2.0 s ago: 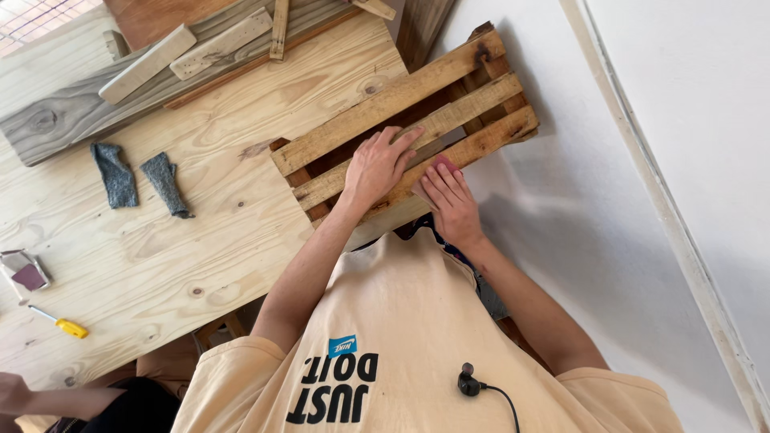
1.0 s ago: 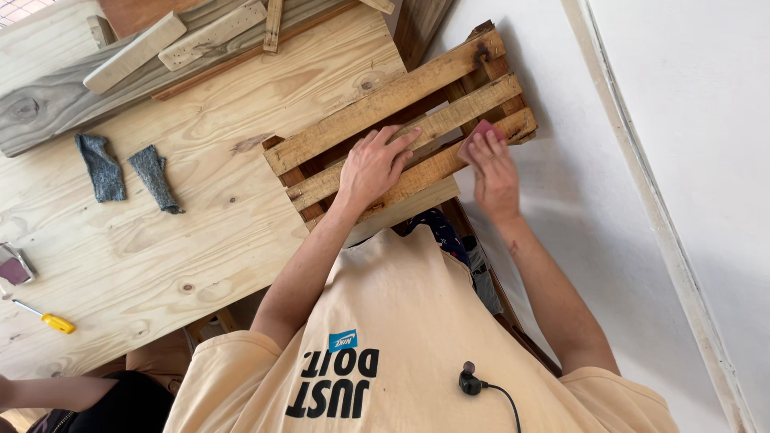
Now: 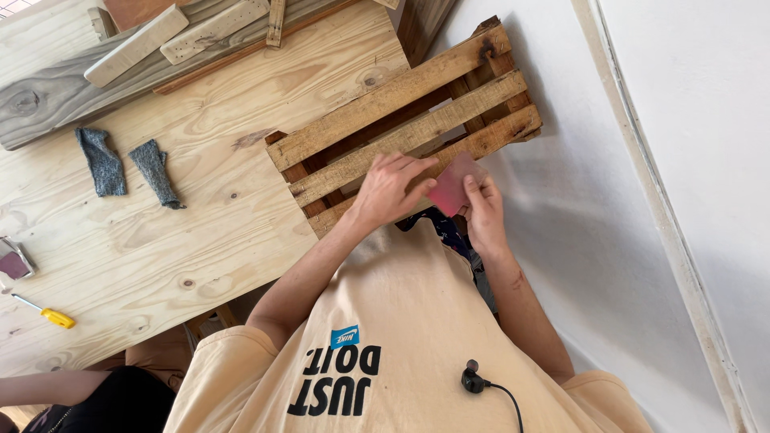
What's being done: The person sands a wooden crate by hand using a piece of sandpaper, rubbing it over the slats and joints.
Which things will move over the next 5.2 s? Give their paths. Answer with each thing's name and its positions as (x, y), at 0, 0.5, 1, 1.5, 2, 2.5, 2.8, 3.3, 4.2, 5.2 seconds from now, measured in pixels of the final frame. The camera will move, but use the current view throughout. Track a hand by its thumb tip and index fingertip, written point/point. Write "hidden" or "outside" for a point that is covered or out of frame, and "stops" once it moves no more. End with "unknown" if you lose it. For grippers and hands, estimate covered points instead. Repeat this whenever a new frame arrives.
piece of red sandpaper: (456, 184) (449, 210) (433, 223) (450, 163) (486, 140) (458, 150) (448, 152) (458, 157) (471, 147) (436, 167)
left hand: (435, 181)/(437, 163) (444, 217)/(453, 196) (422, 224)/(433, 214) (418, 195)/(419, 165) (414, 198)/(418, 159) (413, 194)/(416, 158) (414, 194)/(417, 161) (414, 196)/(418, 159) (413, 194)/(419, 159) (384, 147)/(388, 132)
right hand: (470, 175)/(462, 184) (450, 203)/(435, 210) (437, 220)/(420, 213) (445, 186)/(438, 163) (484, 160)/(475, 134) (455, 175)/(446, 150) (431, 176)/(439, 146) (440, 180)/(451, 153) (452, 169)/(466, 142) (432, 189)/(424, 167)

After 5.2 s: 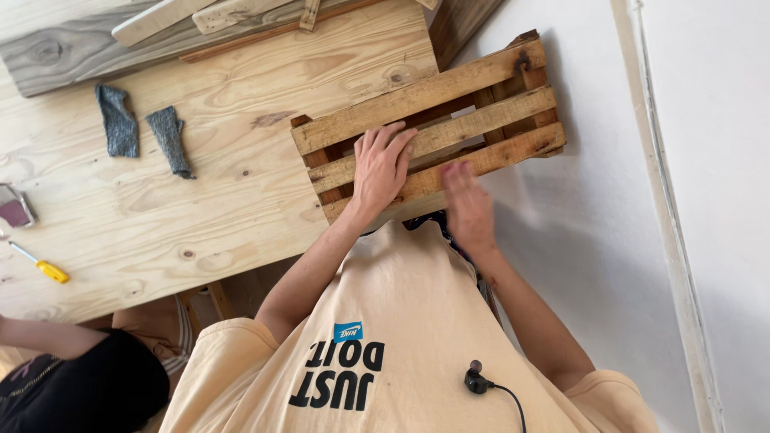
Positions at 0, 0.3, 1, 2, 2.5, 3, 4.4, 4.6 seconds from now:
piece of red sandpaper: (456, 172) (425, 187) (472, 159) (394, 192) (419, 188) (435, 175) (424, 181) (399, 192)
right hand: (448, 194)/(444, 170) (420, 214)/(415, 188) (460, 184)/(457, 159) (393, 218)/(382, 198) (421, 211)/(406, 192) (423, 200)/(424, 177) (420, 206)/(416, 183) (399, 219)/(390, 199)

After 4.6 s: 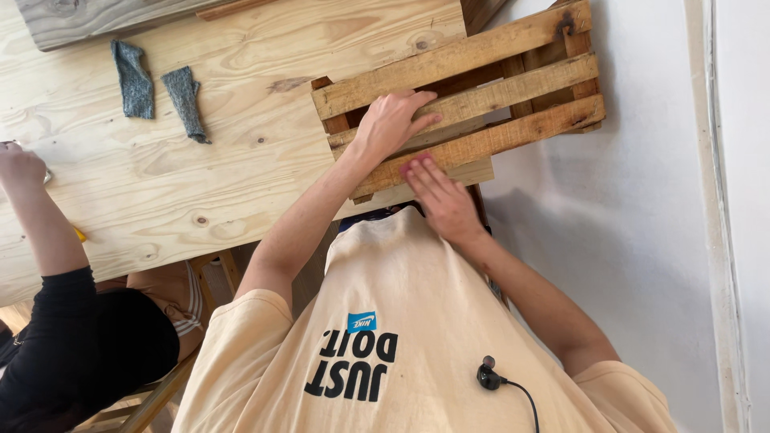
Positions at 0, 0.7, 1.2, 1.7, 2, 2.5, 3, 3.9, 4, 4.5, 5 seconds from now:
slatted wooden crate: (461, 99) (459, 104) (459, 103) (457, 103) (453, 103) (453, 105) (454, 109) (414, 84) (414, 84) (412, 125) (419, 134)
piece of red sandpaper: (416, 167) (411, 157) (410, 150) (414, 158) (420, 153) (408, 154) (499, 191) (504, 139) (496, 129) (505, 77) (539, 43)
left hand: (436, 116)/(436, 99) (406, 123)/(398, 116) (406, 121)/(393, 118) (408, 124)/(390, 122) (406, 124)/(391, 123) (407, 124)/(389, 119) (434, 143)/(434, 100) (430, 138)/(399, 110) (438, 139)/(399, 116) (467, 152)/(414, 148) (466, 137)/(470, 111)
right hand: (415, 195)/(407, 173) (417, 176)/(406, 157) (407, 168)/(399, 155) (414, 174)/(401, 156) (416, 175)/(412, 156) (401, 178)/(396, 156) (510, 190)/(496, 181) (514, 148)/(500, 121) (502, 147)/(495, 116) (521, 74)/(501, 61) (549, 53)/(539, 30)

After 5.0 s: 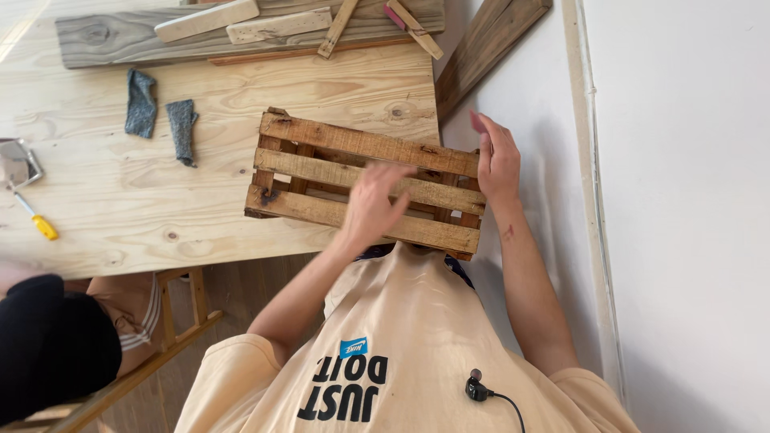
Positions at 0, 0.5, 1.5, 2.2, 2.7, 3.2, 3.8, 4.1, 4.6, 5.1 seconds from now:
piece of red sandpaper: (479, 124) (471, 138) (446, 159) (433, 163) (445, 168) (452, 163) (458, 171) (473, 166) (465, 169) (435, 166)
left hand: (411, 191)/(416, 170) (412, 169)/(395, 139) (411, 169)/(395, 141) (401, 152)/(401, 135) (387, 146)/(394, 134) (432, 173)/(434, 173) (433, 157)/(436, 162) (395, 101)/(405, 107) (399, 140)/(389, 134) (406, 149)/(395, 142)
right hand: (486, 134)/(480, 114) (450, 150)/(462, 131) (423, 179)/(433, 154) (409, 187)/(413, 159) (470, 165)/(454, 149) (478, 168)/(459, 164) (449, 169)/(446, 177) (463, 163)/(463, 165) (480, 180)/(481, 165) (443, 189)/(436, 164)

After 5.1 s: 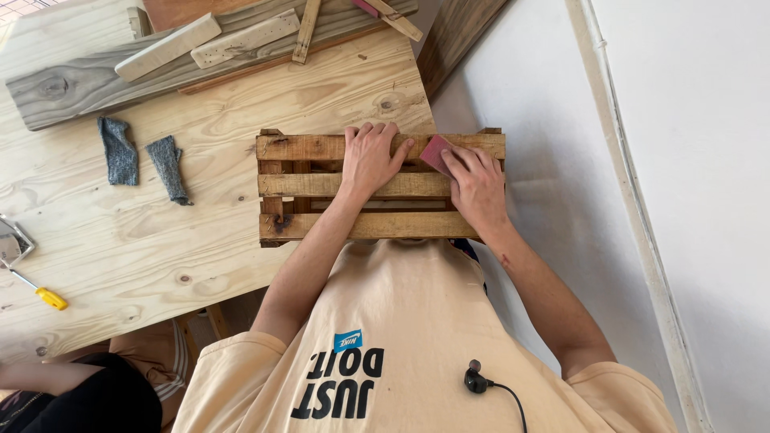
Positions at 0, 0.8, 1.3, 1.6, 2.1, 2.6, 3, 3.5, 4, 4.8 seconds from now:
piece of red sandpaper: (442, 155) (460, 131) (460, 141) (471, 132) (471, 133) (441, 151) (477, 126) (438, 129) (403, 126) hidden
left hand: (410, 144)/(396, 139) (410, 142)/(396, 139) (411, 143)/(395, 145) (410, 140)/(395, 141) (412, 140)/(396, 142) (413, 140)/(396, 141) (412, 138)/(397, 140) (371, 133)/(364, 121) (361, 129)/(359, 138) (361, 129)/(358, 141)
right hand: (455, 177)/(443, 153) (465, 166)/(446, 137) (460, 169)/(453, 138) (460, 163)/(466, 135) (466, 161)/(465, 132) (443, 185)/(435, 154) (468, 162)/(468, 129) (435, 152)/(430, 126) (390, 145)/(387, 126) (385, 146)/(380, 141)

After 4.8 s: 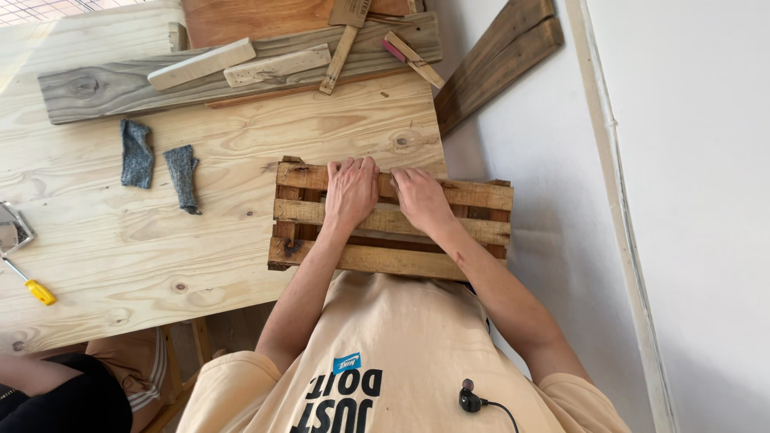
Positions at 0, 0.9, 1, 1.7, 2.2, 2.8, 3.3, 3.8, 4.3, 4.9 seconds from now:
piece of red sandpaper: hidden hidden hidden hidden hidden (427, 178) (480, 200) (481, 201) (470, 184) (446, 179)
left hand: (377, 169)/(372, 178) (378, 170)/(373, 178) (377, 170)/(372, 177) (376, 170)/(371, 177) (377, 170)/(372, 177) (376, 169)/(372, 175) (429, 174)/(426, 179) (420, 160)/(426, 159) (429, 183)/(426, 180) (414, 182)/(406, 177)
right hand: (398, 187)/(393, 180) (409, 186)/(399, 182) (402, 185)/(396, 184) (421, 188)/(402, 181) (416, 191)/(398, 180) (433, 186)/(420, 178) (478, 219)/(475, 196) (472, 223)/(473, 198) (468, 195)/(463, 174) (444, 183)/(445, 189)

